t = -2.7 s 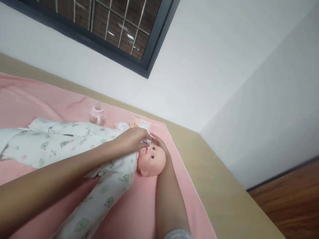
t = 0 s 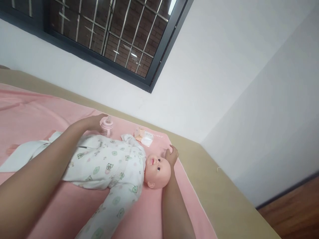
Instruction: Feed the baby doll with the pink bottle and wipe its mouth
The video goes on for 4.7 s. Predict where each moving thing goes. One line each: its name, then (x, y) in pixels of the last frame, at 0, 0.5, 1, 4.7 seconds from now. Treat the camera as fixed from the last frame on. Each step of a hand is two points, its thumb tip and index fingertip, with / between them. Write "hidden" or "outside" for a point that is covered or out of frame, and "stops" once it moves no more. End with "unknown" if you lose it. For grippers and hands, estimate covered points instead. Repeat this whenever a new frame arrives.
pink baby bottle: (106, 125) (106, 126) (119, 124) (168, 151)
clear bottle cap: (170, 149) (167, 152) (176, 136) (174, 144)
left hand: (106, 132)/(110, 118) (107, 131)/(109, 125) (122, 127)/(123, 117) unknown
right hand: (168, 151)/(168, 146) (163, 154)/(168, 149) (175, 133)/(178, 132) unknown

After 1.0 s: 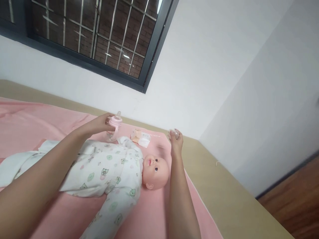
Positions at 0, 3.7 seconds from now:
pink baby bottle: (114, 127) (166, 150)
clear bottle cap: (173, 134) (172, 143)

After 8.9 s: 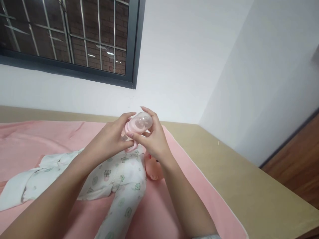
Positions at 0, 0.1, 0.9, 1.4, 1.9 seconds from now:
pink baby bottle: (133, 129) (132, 130) (97, 132) (94, 135) (94, 135)
clear bottle cap: (144, 121) (144, 121) (165, 141) stops
left hand: (134, 140)/(137, 116) (133, 141)/(137, 118) (97, 134)/(95, 128) (99, 137)/(94, 137) (96, 135)/(87, 126)
right hand: (127, 133)/(141, 108) (130, 131)/(142, 109) (162, 144)/(168, 137) (162, 148)/(168, 139) (162, 144)/(168, 139)

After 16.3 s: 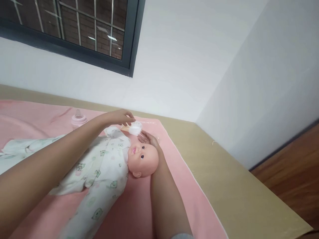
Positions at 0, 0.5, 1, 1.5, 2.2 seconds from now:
white folded wipe: (135, 128) (131, 128) (130, 125) (117, 127) (124, 148)
left hand: (138, 122)/(133, 122) (122, 122)/(122, 123) (123, 125)/(122, 118) (128, 135)/(123, 135) (129, 150)/(123, 152)
right hand: (145, 132)/(142, 132) (141, 134)/(139, 133) (146, 128)/(142, 128) (142, 131)/(130, 131) (141, 138)/(136, 136)

